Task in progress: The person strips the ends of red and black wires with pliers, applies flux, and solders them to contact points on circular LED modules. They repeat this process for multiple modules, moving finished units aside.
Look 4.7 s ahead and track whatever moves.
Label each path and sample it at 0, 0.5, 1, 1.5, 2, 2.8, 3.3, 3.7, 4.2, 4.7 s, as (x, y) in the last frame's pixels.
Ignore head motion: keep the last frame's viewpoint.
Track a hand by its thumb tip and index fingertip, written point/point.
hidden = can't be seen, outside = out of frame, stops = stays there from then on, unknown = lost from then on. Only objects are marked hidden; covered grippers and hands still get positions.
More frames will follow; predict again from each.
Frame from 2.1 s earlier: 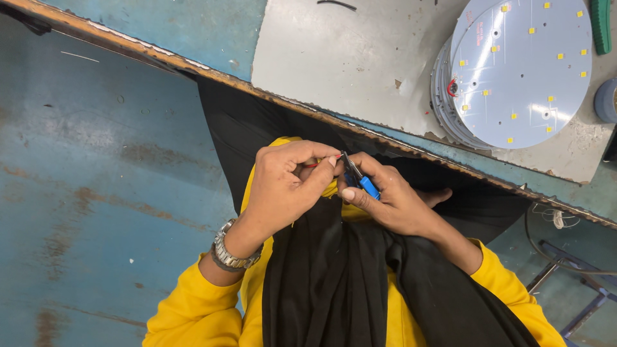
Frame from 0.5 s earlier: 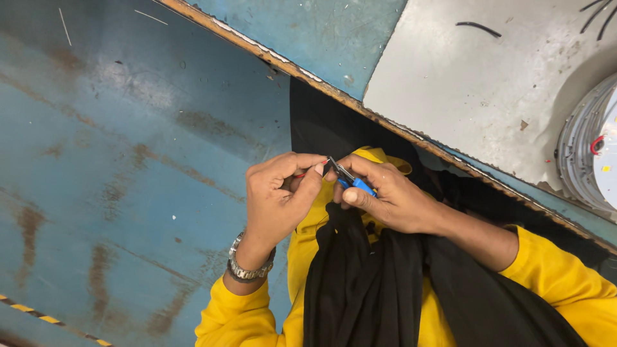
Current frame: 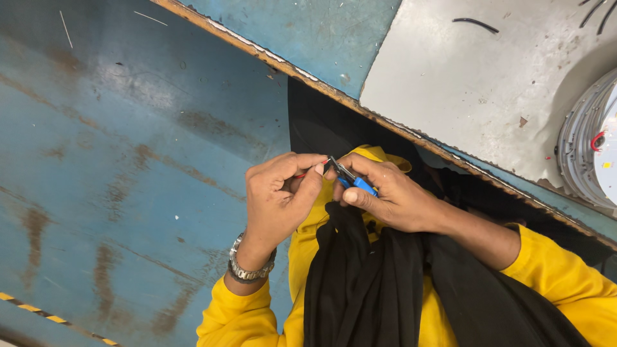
blue-handled cutters: (355, 180) (357, 182) (356, 181) (380, 165) (464, 44) (471, 58) stops
short red wire: (310, 172) (312, 174) (312, 171) (302, 164) (336, 182) (484, 212) outside outside (605, 273) (601, 262)
left hand: (318, 166)/(322, 158) (319, 167)/(323, 160) (317, 166)/(321, 158) (296, 167)/(298, 166) (331, 185)/(332, 178) (476, 210)/(477, 206) outside outside (592, 272)/(596, 273) (589, 261)/(588, 263)
right hand: (343, 193)/(331, 177) (342, 195)/(333, 177) (340, 193)/(332, 174) (351, 173)/(336, 141) (439, 119)/(497, 60) outside outside (567, 269)/outside (552, 269)/outside (544, 267)/outside

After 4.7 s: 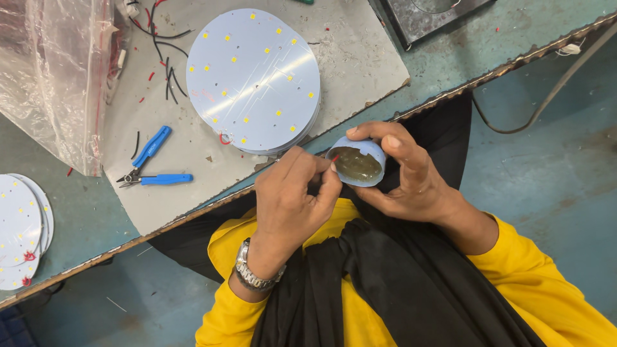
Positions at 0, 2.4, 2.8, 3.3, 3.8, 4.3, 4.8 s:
short red wire: (334, 160) (244, 146) (243, 150) (250, 145) (249, 148) (248, 147) (249, 143)
small blue flux cup: (357, 162) (382, 70) stops
blue soldering iron: hidden hidden (535, 41) (502, 27) (462, 35) (439, 36) (503, 0)
left hand: (331, 166)/(323, 172) (239, 150)/(234, 149) (239, 152)/(235, 148) (246, 149)/(240, 149) (243, 151)/(238, 149) (244, 151)/(238, 149) (244, 146)/(239, 145)

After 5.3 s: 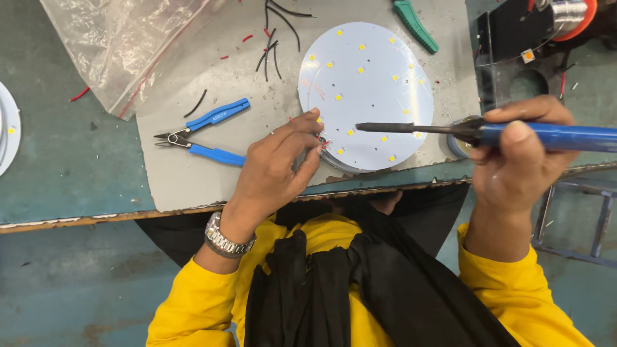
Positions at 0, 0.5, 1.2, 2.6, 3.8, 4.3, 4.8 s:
short red wire: (324, 146) (324, 143) hidden (323, 139) (322, 142) (300, 150) (300, 150)
blue soldering iron: (501, 134) (467, 138) (459, 145) (593, 142) (464, 159) outside hidden
left hand: (318, 147)/(313, 142) (320, 148)/(316, 144) (320, 153)/(318, 142) (313, 133)/(313, 118) (315, 150)/(311, 142) (280, 165)/(251, 134) (294, 170)/(291, 163)
right hand: (518, 126)/(504, 125) (468, 130)/(460, 127) (447, 138)/(444, 132) outside/(609, 144) (465, 157)/(460, 151) outside (590, 113)/(578, 122)

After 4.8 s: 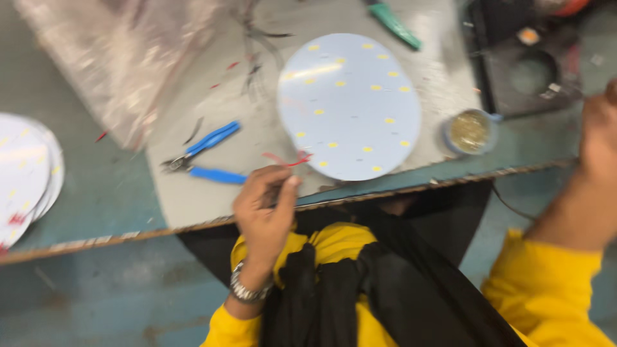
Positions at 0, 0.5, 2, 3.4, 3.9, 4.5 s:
short red wire: (286, 162) (291, 143) (316, 149) (320, 152) (321, 148) hidden
left hand: (292, 180)/(289, 174) (303, 164)/(303, 154) (315, 157)/(311, 151) (318, 147)/(310, 143) (321, 149)/(319, 144) (330, 146)/(325, 138)
right hand: outside/(615, 96) (334, 148)/(297, 139) (331, 146)/(326, 137) (336, 149)/(331, 141) (338, 147)/(332, 136) (267, 140)/(241, 109)

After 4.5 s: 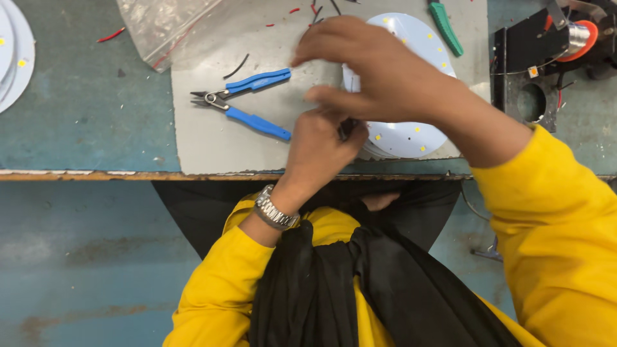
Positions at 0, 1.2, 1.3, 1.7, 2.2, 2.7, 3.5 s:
blue-handled cutters: (246, 101) (421, 143) (416, 138) stops
left hand: (363, 125)/(358, 117) (367, 128)/(361, 128) stops
right hand: (315, 101)/(303, 60) (422, 163)/(401, 145) (414, 158)/(397, 142) (409, 154)/(390, 134) (415, 159)/(395, 127) (419, 157)/(400, 131) (425, 159)/(397, 131)

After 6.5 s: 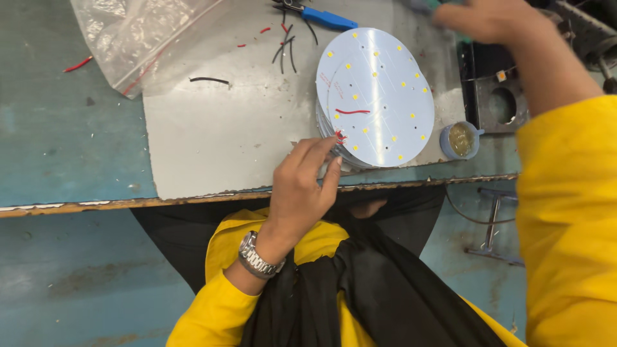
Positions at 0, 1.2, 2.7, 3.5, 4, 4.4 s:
green-handled wire stripper: (443, 14) (405, 154) (401, 140) (403, 134) (528, 27) (421, 30)
round white LED module: (379, 98) (379, 98) (391, 97) (389, 99) (391, 107) (393, 102)
left hand: (336, 160)/(335, 137) (351, 171)/(350, 139) (354, 141)/(352, 95) (357, 132)/(350, 107) (354, 142)/(354, 137) (358, 141)/(356, 136)
right hand: (426, 12)/(427, 9) (421, 189)/(394, 144) (420, 172)/(392, 130) (423, 167)/(396, 126) (466, 74)/(458, 38) (416, 60)/(415, 19)

